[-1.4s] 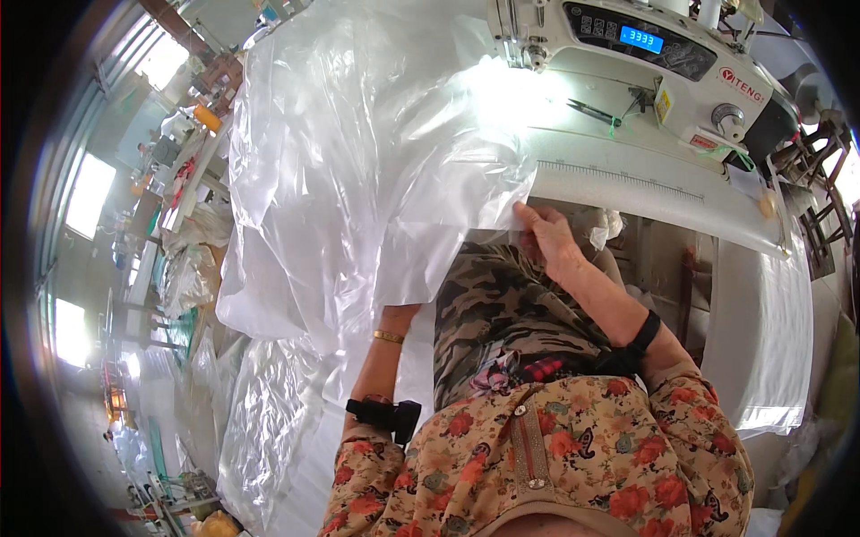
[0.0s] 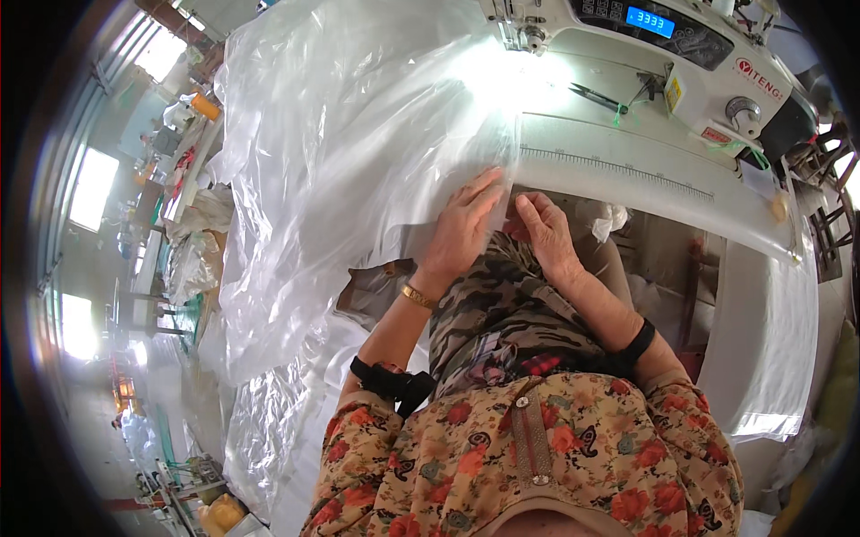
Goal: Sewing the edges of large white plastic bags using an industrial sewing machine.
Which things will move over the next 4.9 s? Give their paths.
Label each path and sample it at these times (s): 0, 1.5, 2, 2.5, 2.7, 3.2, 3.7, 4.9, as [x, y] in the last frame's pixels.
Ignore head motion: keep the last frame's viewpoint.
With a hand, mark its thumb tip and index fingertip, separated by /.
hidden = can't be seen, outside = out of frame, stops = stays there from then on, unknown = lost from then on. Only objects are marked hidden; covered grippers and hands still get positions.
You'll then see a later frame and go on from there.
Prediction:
large translucent white plastic bag: [363, 154] [363, 180] [371, 174] [372, 176] [365, 179] [366, 156] [362, 135] [343, 120]
left hand: [489, 202]/[501, 182] [502, 218]/[521, 200] [535, 234]/[550, 233] [528, 212]/[535, 208] [542, 236]/[555, 227] [513, 228]/[526, 210] [500, 222]/[513, 216] [512, 94]/[507, 97]
right hand: [518, 198]/[508, 206] [536, 218]/[549, 222] [550, 228]/[555, 230] [543, 200]/[558, 211] [527, 182]/[528, 207] [518, 188]/[522, 206] [523, 122]/[530, 111] [518, 109]/[523, 105]

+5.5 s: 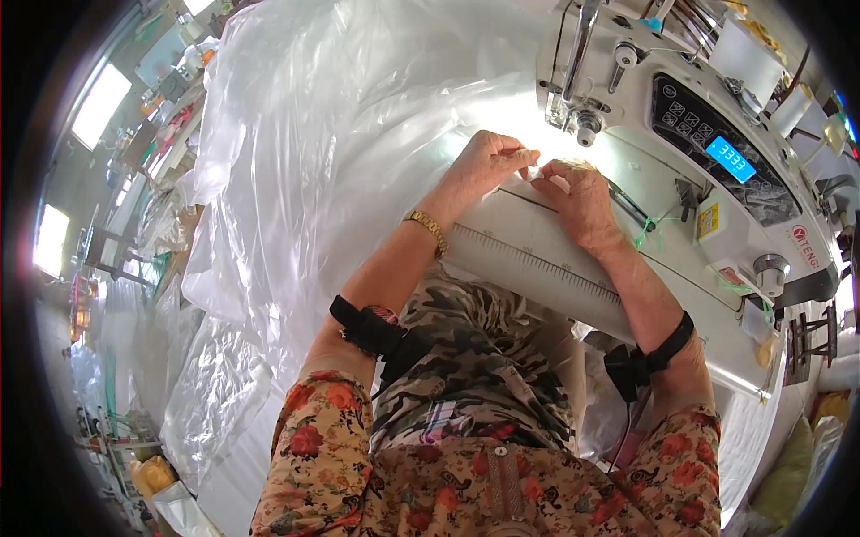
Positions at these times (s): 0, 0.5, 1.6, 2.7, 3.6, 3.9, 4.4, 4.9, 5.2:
large translucent white plastic bag: [349, 148] [349, 154] [349, 169] [348, 160] [364, 187] [371, 162] [392, 195] [353, 222] [292, 261]
left hand: [536, 160]/[528, 171] [535, 168]/[525, 163] [526, 167]/[521, 163] [510, 165]/[510, 161] [486, 98]/[489, 80] [300, 61]/[261, 27] [309, 128]/[303, 126] [218, 301]/[225, 288] [206, 353]/[212, 345]
right hand: [536, 183]/[545, 180] [541, 175]/[544, 171] [549, 174]/[552, 165] [561, 181]/[561, 176] [566, 183]/[565, 167] [565, 185]/[565, 169] [567, 184]/[569, 172] [533, 246]/[536, 228] [492, 329]/[472, 322]

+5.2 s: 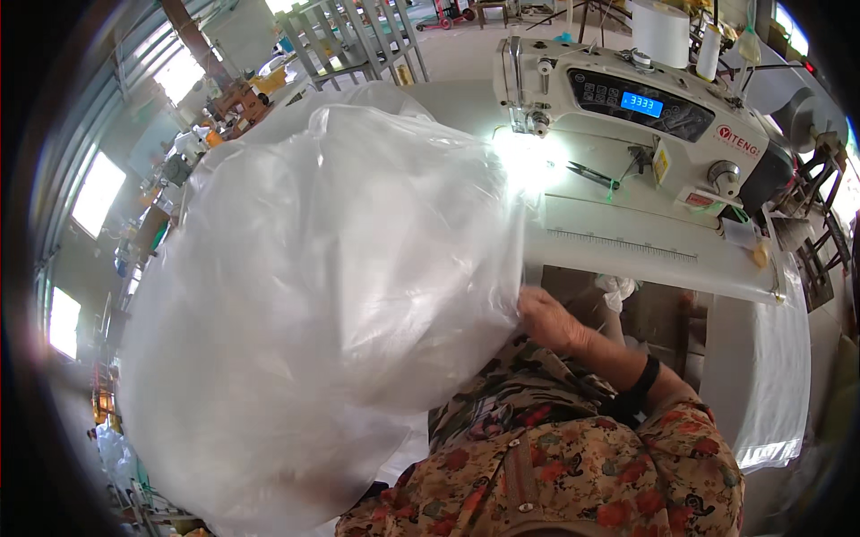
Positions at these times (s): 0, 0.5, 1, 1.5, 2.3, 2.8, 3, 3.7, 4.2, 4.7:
large translucent white plastic bag: [329, 295] [387, 296] [400, 285] [389, 288] [378, 302] [374, 304] [377, 306] [383, 303] [390, 287] [383, 260]
left hand: [250, 403]/[254, 397] [268, 366]/[268, 344] [406, 221]/[401, 199] [478, 303]/[470, 296] [496, 332]/[490, 334] [486, 337]/[483, 332] [485, 342]/[483, 336] [488, 352]/[488, 316] [506, 348]/[510, 330] [499, 279]/[495, 282]
right hand: [513, 305]/[495, 305] [492, 334]/[480, 342] [509, 350]/[495, 362] [507, 348]/[496, 352] [492, 377]/[490, 370] [526, 228]/[510, 223] [527, 205]/[518, 204] [525, 170]/[515, 164] [521, 183]/[532, 171] [516, 191]/[526, 179]

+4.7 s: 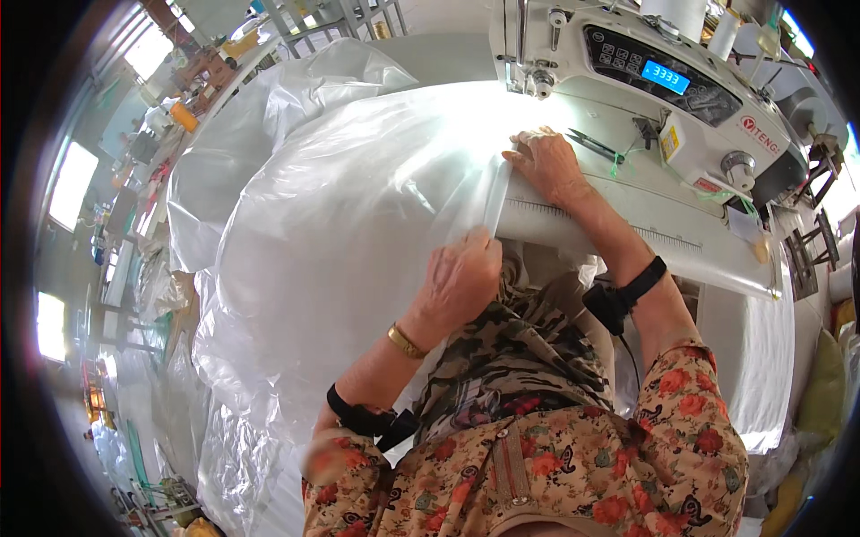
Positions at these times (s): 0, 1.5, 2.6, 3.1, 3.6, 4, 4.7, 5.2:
large translucent white plastic bag: [356, 235] [367, 215] [384, 215] [390, 236] [380, 261] [377, 264] [378, 283] [379, 284]
left hand: [487, 256]/[483, 260] [395, 160]/[377, 139] unknown
right hand: [506, 156]/[517, 143] [424, 388]/[412, 389] [461, 315]/[452, 308] [515, 335]/[497, 337] [505, 344]/[494, 338] [512, 353]/[501, 341] [498, 357]/[497, 339] [497, 364]/[488, 371]

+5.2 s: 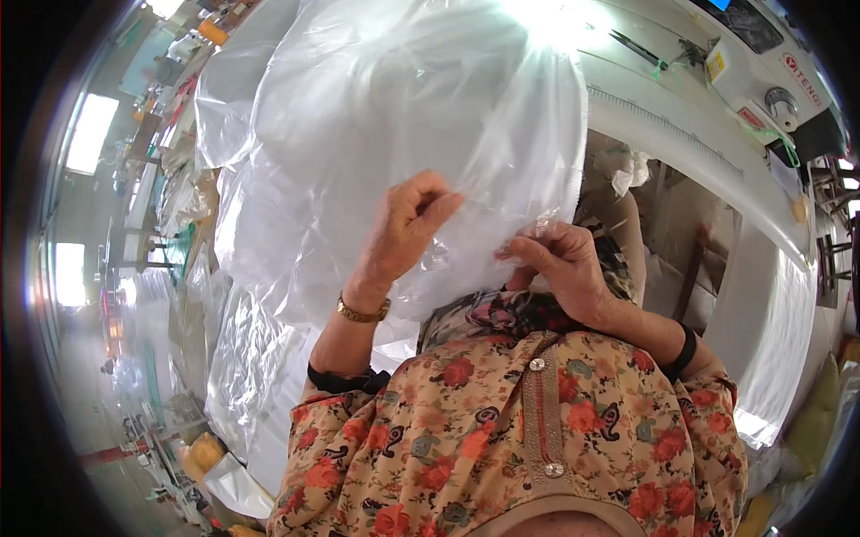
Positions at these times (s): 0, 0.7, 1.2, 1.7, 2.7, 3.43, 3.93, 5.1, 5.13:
large translucent white plastic bag: [396, 141] [406, 140] [397, 146] [389, 128] [369, 125] [380, 150] [379, 156] [398, 114] [395, 111]
left hand: [457, 197]/[439, 211] [526, 215]/[516, 214] [539, 220]/[534, 217] [469, 208]/[459, 207] [458, 216]/[460, 203] [486, 232]/[501, 179] [497, 222]/[509, 166] [519, 221]/[516, 223] [513, 219]/[511, 221]
right hand: [516, 242]/[506, 252] [520, 268]/[532, 261] [534, 266]/[533, 258] [535, 196]/[535, 183] [548, 92]/[533, 70] [556, 62]/[546, 56] [546, 61]/[539, 49] [549, 52]/[559, 34] [548, 52]/[560, 35]

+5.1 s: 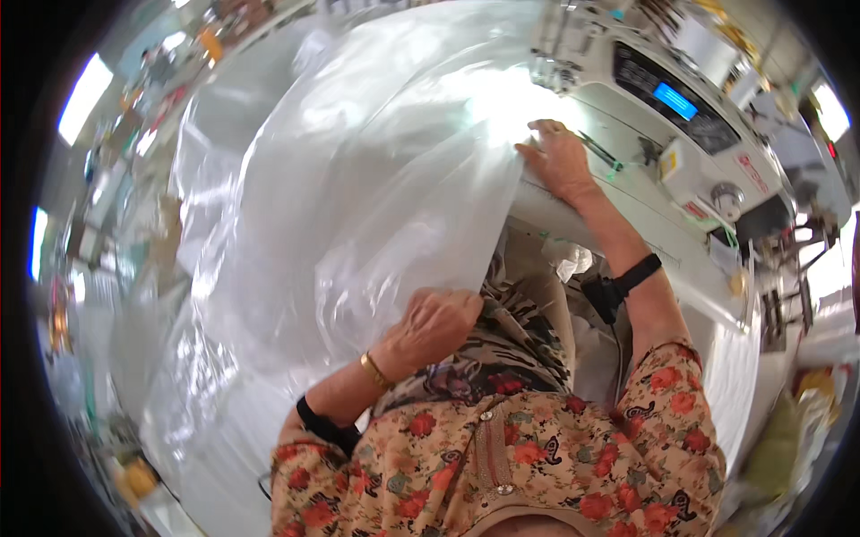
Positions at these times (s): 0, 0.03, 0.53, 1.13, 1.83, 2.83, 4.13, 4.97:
large translucent white plastic bag: [370, 195] [367, 191] [377, 156] [378, 136] [372, 174] [393, 188] [380, 213] [360, 208]
left hand: [471, 311]/[468, 312] [466, 308]/[463, 310] [452, 291]/[451, 291] [514, 164]/[516, 159] [421, 152]/[400, 123] [421, 141]/[401, 113] [449, 314]/[445, 306] [407, 322]/[412, 315]
right hand: [516, 146]/[528, 128] [515, 146]/[529, 129] [502, 168]/[517, 138] [508, 163]/[512, 142] [535, 166]/[538, 129] [458, 340]/[442, 330] [461, 345]/[471, 347] [451, 285]/[444, 276]

